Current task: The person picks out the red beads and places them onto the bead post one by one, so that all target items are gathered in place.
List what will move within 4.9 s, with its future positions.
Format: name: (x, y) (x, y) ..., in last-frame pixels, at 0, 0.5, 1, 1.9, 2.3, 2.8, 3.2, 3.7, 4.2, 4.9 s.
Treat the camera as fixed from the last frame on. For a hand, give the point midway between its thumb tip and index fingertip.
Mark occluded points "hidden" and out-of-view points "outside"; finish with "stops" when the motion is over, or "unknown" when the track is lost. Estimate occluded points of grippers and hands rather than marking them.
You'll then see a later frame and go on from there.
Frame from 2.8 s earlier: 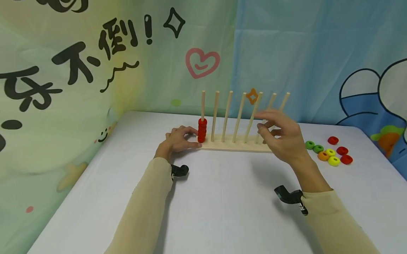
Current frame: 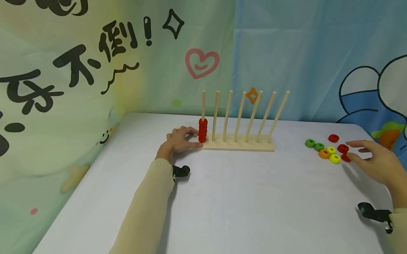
red wooden bead: (346, 157) (347, 158) (352, 165) (341, 150) (331, 143) (315, 140) (304, 137) (293, 135) (283, 134) (269, 131)
right hand: (349, 150) (348, 159) (352, 166) (336, 149) (328, 144) (312, 139) (301, 136) (289, 134) (279, 133) (266, 132)

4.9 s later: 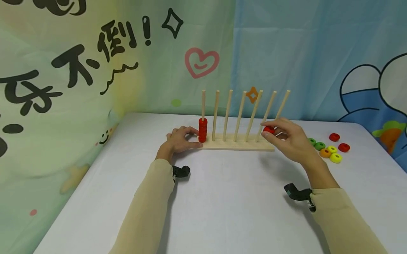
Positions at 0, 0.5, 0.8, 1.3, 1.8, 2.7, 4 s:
red wooden bead: (269, 131) (259, 128) (255, 126) (249, 122) (241, 119) (222, 110) (205, 94)
right hand: (266, 131) (256, 128) (252, 127) (249, 126) (242, 123) (223, 113) (204, 92)

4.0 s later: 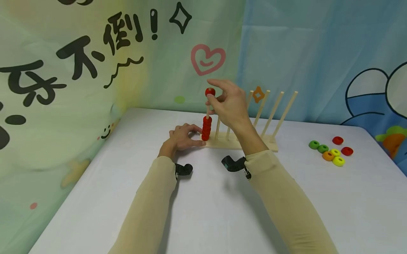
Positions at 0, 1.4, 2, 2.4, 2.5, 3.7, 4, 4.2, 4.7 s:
red wooden bead: (210, 92) (207, 115) stops
right hand: (211, 90) (242, 123) (263, 131) (270, 136) (274, 137) (326, 139) (337, 139) (345, 138) (356, 147)

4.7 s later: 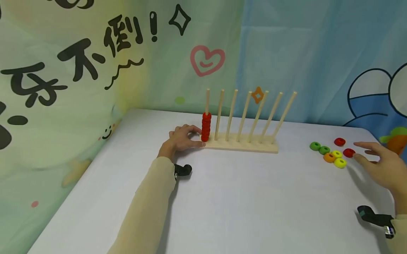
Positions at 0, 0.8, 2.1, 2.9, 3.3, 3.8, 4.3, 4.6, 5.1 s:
red wooden bead: (348, 152) (350, 153) (355, 154) (330, 143) (314, 141) (298, 138) (288, 132) (281, 131) (271, 129)
right hand: (357, 148) (354, 156) (349, 152) (326, 142) (310, 141) (295, 137) (285, 132) (278, 132) (269, 131)

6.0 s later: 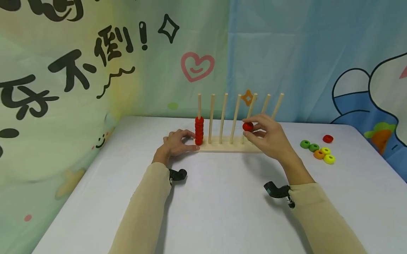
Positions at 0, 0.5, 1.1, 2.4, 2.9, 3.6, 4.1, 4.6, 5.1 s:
red wooden bead: (248, 126) (235, 126) (216, 117) (200, 96) (198, 115) stops
right hand: (248, 129) (236, 127) (217, 118) (199, 95) (203, 101) (227, 112) (240, 118) (257, 126) (274, 121)

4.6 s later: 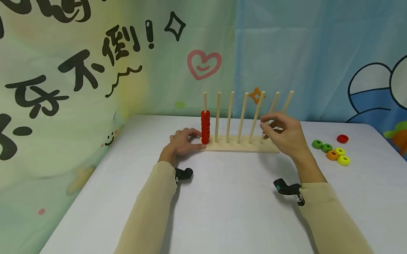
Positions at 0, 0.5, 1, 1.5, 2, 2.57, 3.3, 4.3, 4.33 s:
red wooden bead: (342, 139) (342, 139) (342, 139) hidden hidden hidden (335, 138) (327, 122) (326, 123)
right hand: (265, 124) (283, 120) (295, 121) (308, 119) (325, 119) (334, 132) (336, 137) (328, 121) (327, 120)

